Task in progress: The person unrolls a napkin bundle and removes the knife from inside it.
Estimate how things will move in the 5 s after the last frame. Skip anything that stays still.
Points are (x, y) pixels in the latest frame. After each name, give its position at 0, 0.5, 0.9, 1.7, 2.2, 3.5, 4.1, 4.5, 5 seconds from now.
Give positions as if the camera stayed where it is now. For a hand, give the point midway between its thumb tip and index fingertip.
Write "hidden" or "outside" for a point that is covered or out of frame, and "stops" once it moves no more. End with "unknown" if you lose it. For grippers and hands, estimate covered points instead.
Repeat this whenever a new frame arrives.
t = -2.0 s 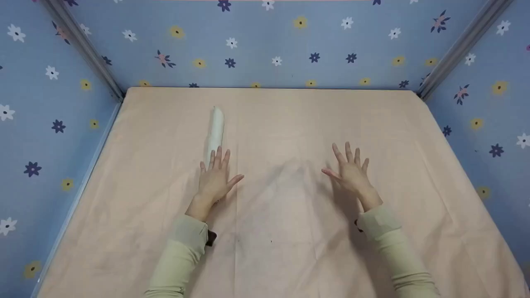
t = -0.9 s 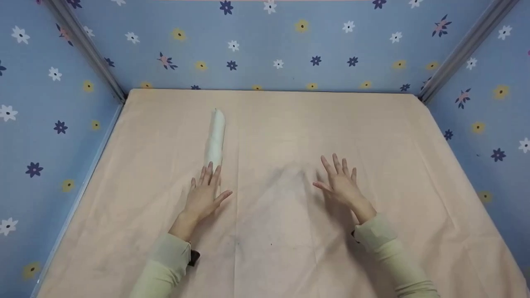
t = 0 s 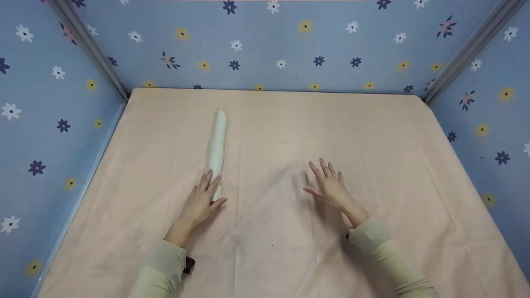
left hand: (217, 183) (216, 186) (215, 187) (212, 187) (208, 186) (197, 184) (192, 186) (190, 187) (188, 187)

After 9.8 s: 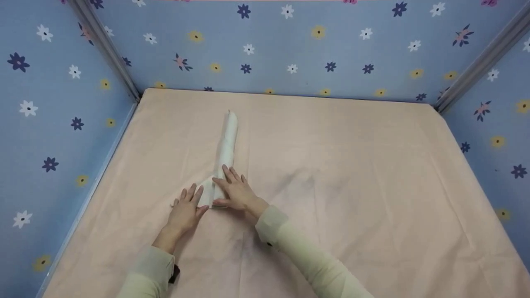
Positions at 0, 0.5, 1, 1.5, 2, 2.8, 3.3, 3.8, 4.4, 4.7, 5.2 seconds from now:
white cloth napkin: (224, 161) (227, 161) (228, 162) (231, 163) (233, 164) (234, 164) (234, 164) (236, 160) (236, 159) (237, 159) hidden
right hand: (207, 186) (212, 185) (217, 185) (222, 185) (228, 185) (228, 185) (218, 182) (212, 177) stops

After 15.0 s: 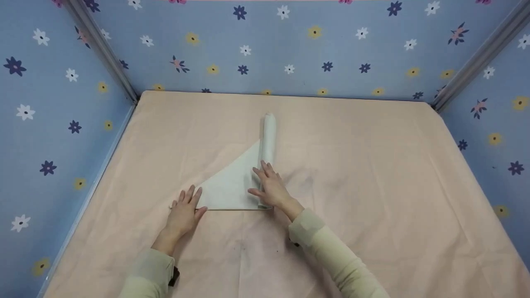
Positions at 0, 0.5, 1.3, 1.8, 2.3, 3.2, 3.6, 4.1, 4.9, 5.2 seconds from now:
right hand: (245, 175) (247, 177) (253, 178) (255, 179) (259, 179) (268, 180) (270, 180) (270, 179) (257, 177) (256, 177)

